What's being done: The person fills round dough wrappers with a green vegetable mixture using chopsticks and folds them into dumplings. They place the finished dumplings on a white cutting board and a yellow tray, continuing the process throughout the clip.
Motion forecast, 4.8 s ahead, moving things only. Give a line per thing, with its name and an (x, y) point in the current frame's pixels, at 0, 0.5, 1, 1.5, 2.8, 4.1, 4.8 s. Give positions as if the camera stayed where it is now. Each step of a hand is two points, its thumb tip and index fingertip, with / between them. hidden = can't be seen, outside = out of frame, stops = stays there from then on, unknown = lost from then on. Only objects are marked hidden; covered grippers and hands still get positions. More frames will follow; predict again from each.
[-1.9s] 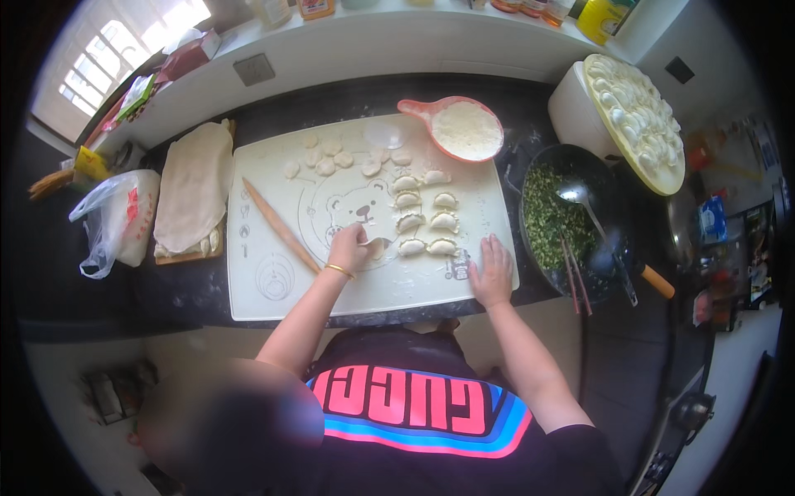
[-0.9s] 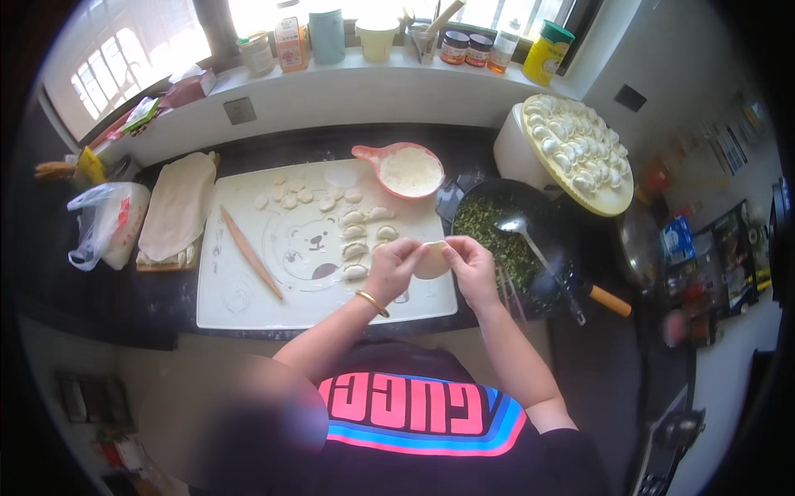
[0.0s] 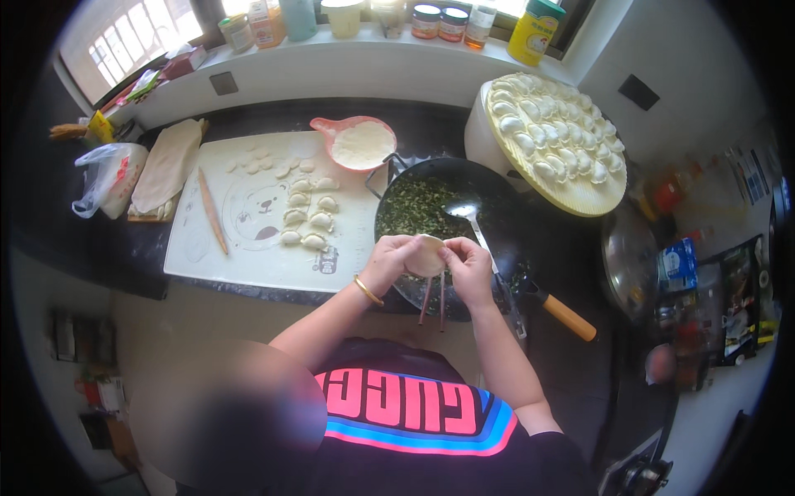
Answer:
round dough wrapper: (426, 257) (422, 249) (401, 250) (369, 227) (401, 271) (380, 254) (379, 250)
pair of brown chopsticks: (434, 295) (434, 295) (434, 295) (476, 272) (417, 293) (371, 246) (373, 239)
metal spatula: (491, 258) (491, 258) (491, 258) (491, 258) (491, 258) (468, 199) (465, 218)
left hand: (423, 241)/(430, 248) (420, 249)/(422, 247) (398, 248)/(403, 238) (359, 207)/(378, 207) (411, 250)/(415, 262) (386, 254)/(388, 265) (386, 249)/(389, 259)
right hand: (441, 250)/(440, 247) (437, 243)/(437, 240) (452, 268)/(442, 249) (472, 266)/(472, 259) (424, 298)/(426, 273) (505, 214)/(508, 218) (516, 240)/(518, 233)

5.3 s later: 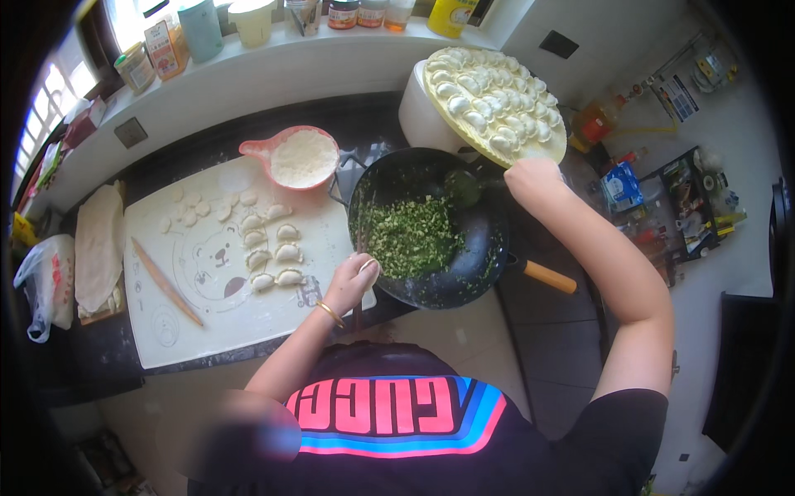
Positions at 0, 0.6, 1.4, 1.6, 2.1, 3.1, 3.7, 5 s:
metal spatula: (494, 182) (454, 204) (482, 198) (449, 222) (465, 217) (487, 218) (468, 245) (449, 183)
right hand: (520, 185)/(523, 190) (490, 200)/(489, 200) (501, 207)/(498, 200) (480, 218)/(476, 212) (489, 220)/(485, 210) (512, 197)/(515, 196) (494, 230)/(514, 229) (500, 186)/(494, 176)

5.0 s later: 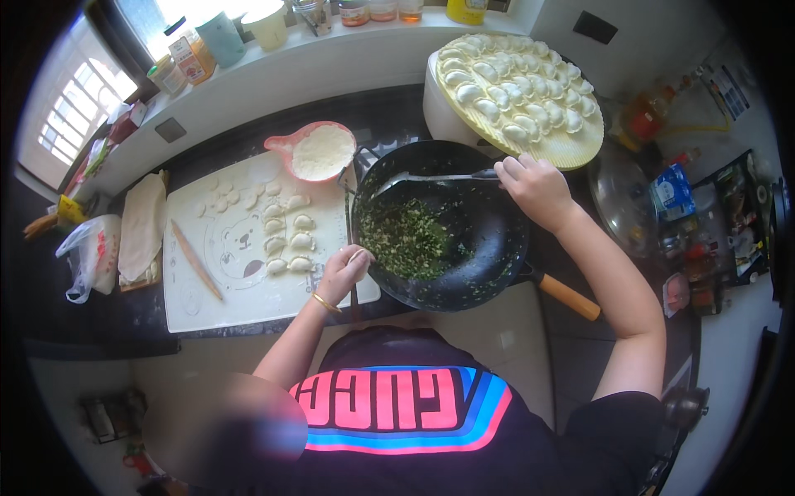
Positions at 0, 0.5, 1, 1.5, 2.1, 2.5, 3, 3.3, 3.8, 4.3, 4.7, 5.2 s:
round dough wrapper: (360, 255) (361, 256) (394, 244) (403, 258) (328, 250) (332, 254) (341, 237) (358, 228) (385, 215) (384, 224) (383, 231) (381, 238)
pair of brown chopsticks: (350, 248) (351, 247) (391, 248) (444, 261) (465, 244) (449, 236) (446, 237) (460, 232) (423, 270) (458, 241) (461, 232) (463, 238)
metal spatula: (450, 177) (474, 207) (474, 243) stops
left hand: (365, 256)/(371, 263) (365, 257)/(372, 261) (390, 227)/(405, 229) (393, 240)/(407, 241) (332, 253)/(335, 240) (323, 241)/(335, 238) (329, 222)/(349, 218) (331, 204)/(361, 208) (353, 189)/(390, 194) (350, 195)/(388, 204) (349, 197)/(388, 210) (352, 200)/(392, 220)
right hand: (511, 183)/(504, 170) (526, 233)/(525, 218) (475, 284)/(481, 254) (454, 262)/(447, 251) (472, 234)/(469, 233) (457, 225)/(452, 228) (465, 229)/(458, 233) (484, 228)/(476, 230) (433, 283)/(436, 274) (496, 233)/(485, 234) (505, 219)/(493, 223) (503, 218)/(490, 226)

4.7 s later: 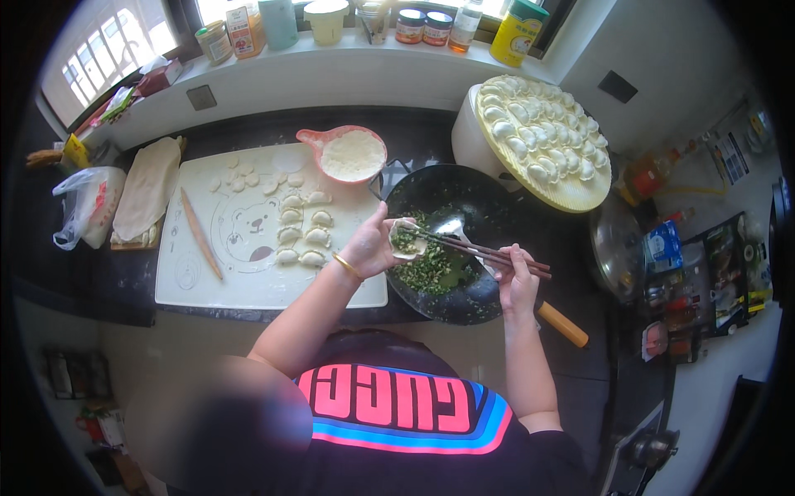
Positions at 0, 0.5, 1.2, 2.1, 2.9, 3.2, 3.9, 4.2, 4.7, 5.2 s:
round dough wrapper: (407, 239) (406, 245) (406, 258) (387, 251) (420, 263) (425, 266) (437, 260) (424, 257) stops
pair of brown chopsticks: (479, 252) (482, 257) (479, 253) (489, 264) (435, 305) stops
left hand: (381, 201)/(415, 221) (385, 204)/(419, 230) (388, 210)/(425, 241) (370, 215)/(403, 239) (417, 262)/(439, 252) (430, 283)/(443, 252) (435, 266)/(441, 253) (426, 261)/(432, 246) (429, 273)/(434, 252) (432, 275)/(437, 253)
right hand: (520, 246)/(508, 248) (520, 244)/(507, 250) (519, 238)/(507, 245) (494, 262)/(489, 264) (435, 273)/(439, 267) (441, 272)/(444, 263) (441, 263)/(444, 259) stops

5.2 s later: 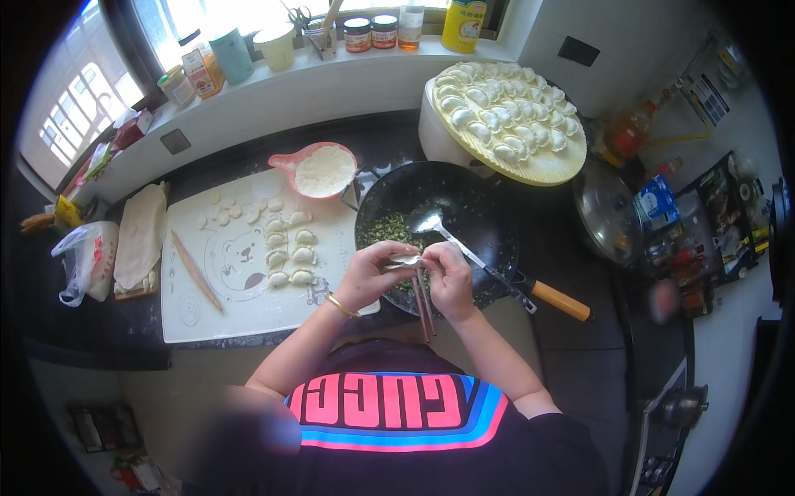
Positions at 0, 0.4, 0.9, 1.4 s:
left hand: (412, 274)/(413, 251) (414, 277)/(414, 244) (416, 278)/(414, 241) (413, 266)/(408, 231)

